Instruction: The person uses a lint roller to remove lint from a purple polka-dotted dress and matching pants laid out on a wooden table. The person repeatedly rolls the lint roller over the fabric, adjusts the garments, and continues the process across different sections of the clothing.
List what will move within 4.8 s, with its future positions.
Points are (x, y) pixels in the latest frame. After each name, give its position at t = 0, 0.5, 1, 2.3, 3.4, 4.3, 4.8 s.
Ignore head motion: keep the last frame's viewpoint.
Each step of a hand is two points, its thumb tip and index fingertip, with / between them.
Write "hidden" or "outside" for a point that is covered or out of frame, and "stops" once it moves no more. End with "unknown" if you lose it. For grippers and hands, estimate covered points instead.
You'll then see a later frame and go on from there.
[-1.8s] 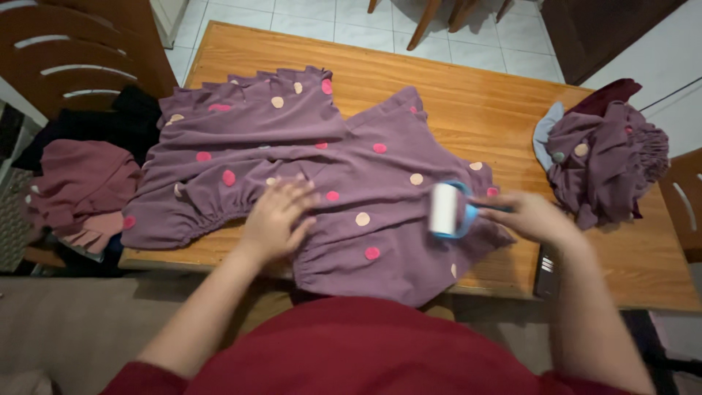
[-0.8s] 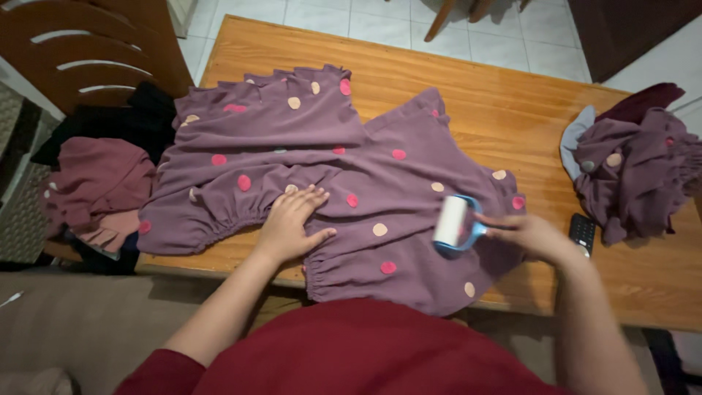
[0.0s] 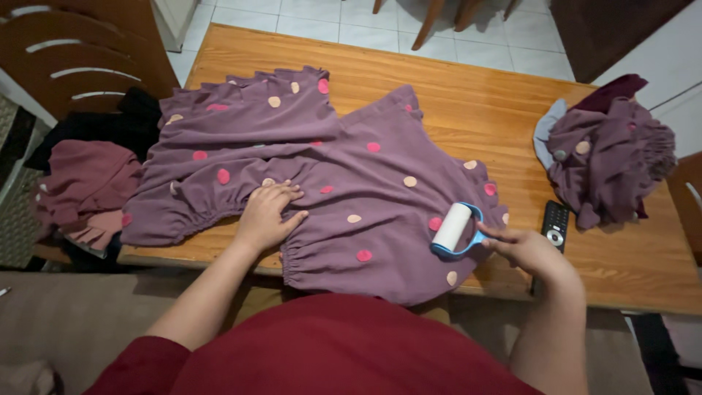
blue and white lint roller: (458, 230) (346, 156) (477, 228) (425, 259) (622, 35) (496, 137) (523, 134)
purple polka-dot blouse: (324, 181) (324, 181) (324, 181) (312, 182) (356, 145) (338, 183) (330, 177)
left hand: (306, 214)/(300, 193) (318, 216)/(309, 167) (377, 199)/(365, 153) (299, 188)/(299, 166) (289, 71)/(252, 1) (346, 210)/(344, 187) (365, 252)/(379, 220)
right hand: (484, 242)/(479, 227) (368, 171)/(368, 156) (502, 248)/(498, 227) (436, 298)/(450, 272) (571, 98)/(574, 86) (477, 176)/(483, 174) (503, 171)/(510, 161)

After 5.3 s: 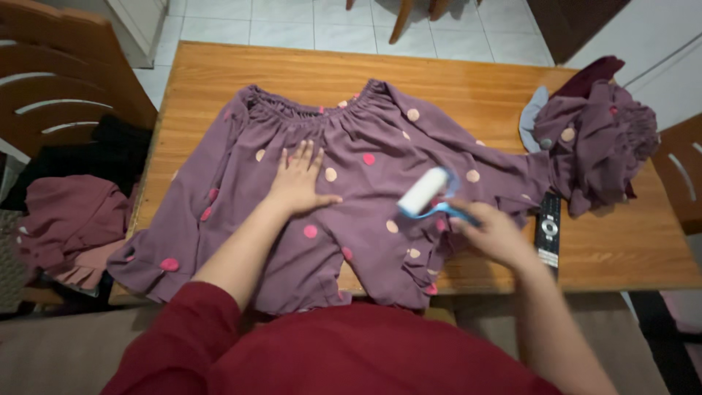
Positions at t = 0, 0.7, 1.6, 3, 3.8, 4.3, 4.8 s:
blue and white lint roller: (430, 196) (455, 233) (426, 136) (397, 226) (383, 201) (447, 184) (348, 167)
left hand: (341, 204)/(323, 150) (328, 197)/(299, 145) (383, 204)/(357, 147) (357, 259)/(330, 186) (348, 248)/(313, 186) (342, 242)/(320, 194) (335, 241)/(324, 218)
right hand: (455, 223)/(452, 199) (476, 250)/(470, 231) (443, 148)/(441, 132) (426, 228)/(419, 210) (408, 200)/(400, 187) (471, 179)/(463, 170) (374, 169)/(369, 158)

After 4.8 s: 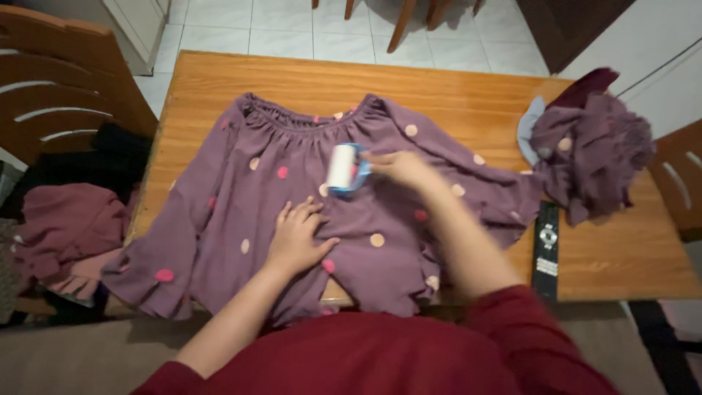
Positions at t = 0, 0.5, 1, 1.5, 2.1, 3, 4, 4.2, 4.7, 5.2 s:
blue and white lint roller: (348, 169) (486, 194) (490, 130) (429, 128) (487, 157) (519, 155) (443, 208) (378, 211) (519, 182) (354, 270)
purple polka-dot blouse: (313, 203) (313, 203) (330, 197) (327, 202) (327, 202) (303, 196) (313, 206) stops
left hand: (336, 243)/(325, 220) (370, 161)/(358, 154) (419, 88)/(414, 84) (394, 156)/(386, 115) (377, 135)/(368, 99) (399, 189)/(386, 166) (373, 273)/(366, 206) (365, 261)/(346, 195) (360, 255)/(341, 190) (321, 225)/(330, 204)
right hand: (374, 170)/(368, 159) (511, 205)/(510, 182) (515, 152)/(519, 147) (454, 142)/(457, 130) (509, 171)/(503, 153) (530, 182)/(538, 159) (469, 223)/(463, 204) (408, 217)/(400, 203) (544, 179)/(532, 170) (382, 254)/(368, 244)

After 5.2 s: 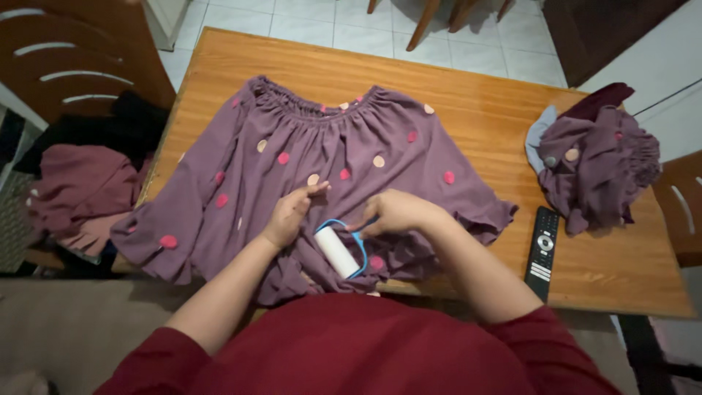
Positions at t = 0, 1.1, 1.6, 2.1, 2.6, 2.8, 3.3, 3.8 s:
blue and white lint roller: (341, 250) (417, 125) (496, 198) (400, 210) (455, 203) (438, 199) (369, 212) (400, 193)
left hand: (313, 203)/(325, 184) (394, 196)/(375, 138) (397, 191)/(377, 133) (358, 271)/(360, 251) (326, 253)/(307, 200) (323, 253)/(298, 192) (321, 257)/(293, 190) (320, 243)/(283, 185)
right hand: (370, 238)/(358, 227) (429, 146)/(428, 130) (517, 221)/(517, 205) (428, 213)/(422, 196) (481, 206)/(473, 193) (466, 203)/(458, 189) (399, 212)/(396, 201) (424, 201)/(420, 186)

